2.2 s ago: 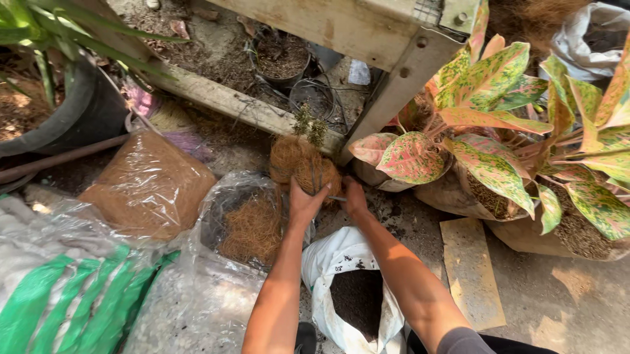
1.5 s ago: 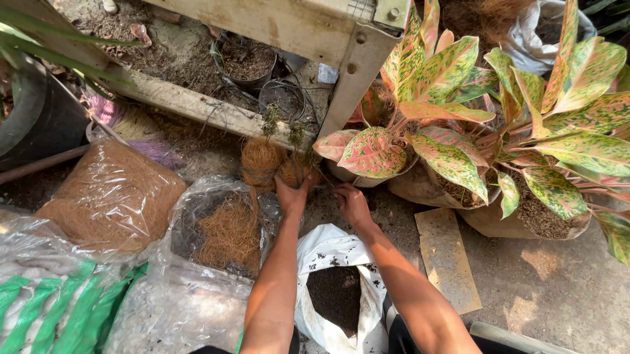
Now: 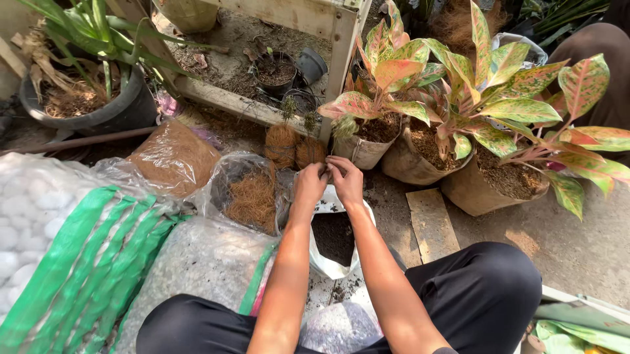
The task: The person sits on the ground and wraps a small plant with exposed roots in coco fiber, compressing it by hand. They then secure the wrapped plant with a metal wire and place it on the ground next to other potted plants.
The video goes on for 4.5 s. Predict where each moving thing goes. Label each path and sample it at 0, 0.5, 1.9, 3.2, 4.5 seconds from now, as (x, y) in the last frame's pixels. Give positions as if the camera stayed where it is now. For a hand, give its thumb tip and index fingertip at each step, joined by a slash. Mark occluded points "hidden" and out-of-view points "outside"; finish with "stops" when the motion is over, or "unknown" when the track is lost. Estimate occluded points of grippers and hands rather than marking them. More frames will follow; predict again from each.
small thin-stemmed seedling: (336, 146) (373, 151) (364, 151) (353, 165) (351, 166)
white sack of soil: (336, 234) (336, 234) (314, 205) (313, 205) (312, 199)
left hand: (328, 172)/(324, 167) (308, 177)/(304, 174) (312, 180)/(314, 177) (297, 167)/(296, 163) (320, 180)/(315, 161)
right hand: (331, 164)/(329, 158) (357, 174)/(356, 167) (347, 172)/(347, 167) (345, 185)/(343, 180) (348, 180)/(353, 180)

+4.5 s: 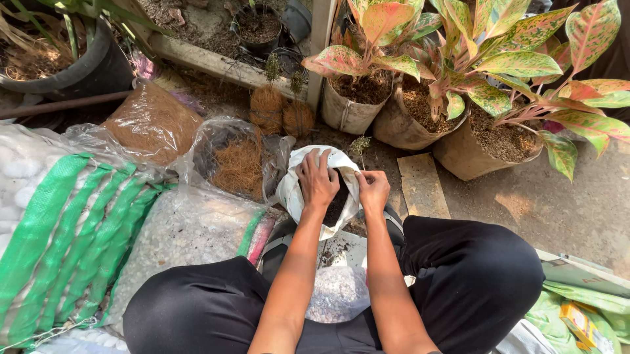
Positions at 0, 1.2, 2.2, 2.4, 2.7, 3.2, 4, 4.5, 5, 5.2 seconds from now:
small thin-stemmed seedling: (362, 160) (324, 155) (338, 154) stops
left hand: (329, 173)/(325, 153) (315, 178)/(311, 174) (324, 193)/(315, 171) (327, 194)/(323, 181) (308, 173)/(304, 167) (334, 166)/(321, 153) (339, 167)/(325, 151) (339, 168)/(332, 157) (326, 171)/(320, 174) (321, 166)/(315, 168)
right hand: (358, 174)/(363, 175) (332, 171)/(327, 173) (341, 170)/(337, 172) (341, 170)/(337, 172) (339, 170)/(336, 171) (338, 174)/(336, 173) stops

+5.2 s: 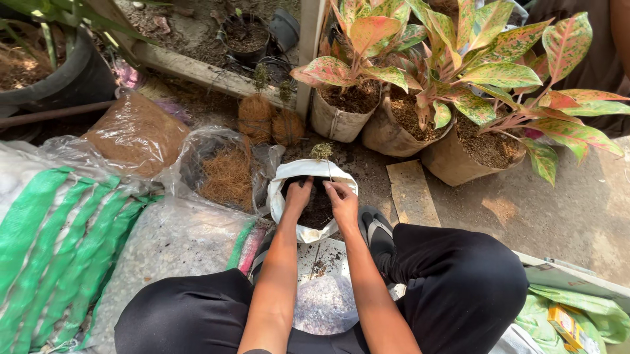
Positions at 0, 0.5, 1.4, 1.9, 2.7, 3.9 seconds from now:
small thin-stemmed seedling: (327, 165) (322, 163) (324, 160) (320, 162) (325, 161) (305, 170)
left hand: (313, 175)/(306, 177) (305, 174)/(309, 187) (324, 221)/(303, 192) (314, 189)/(310, 191) (316, 191)/(314, 173) (311, 191)/(313, 184)

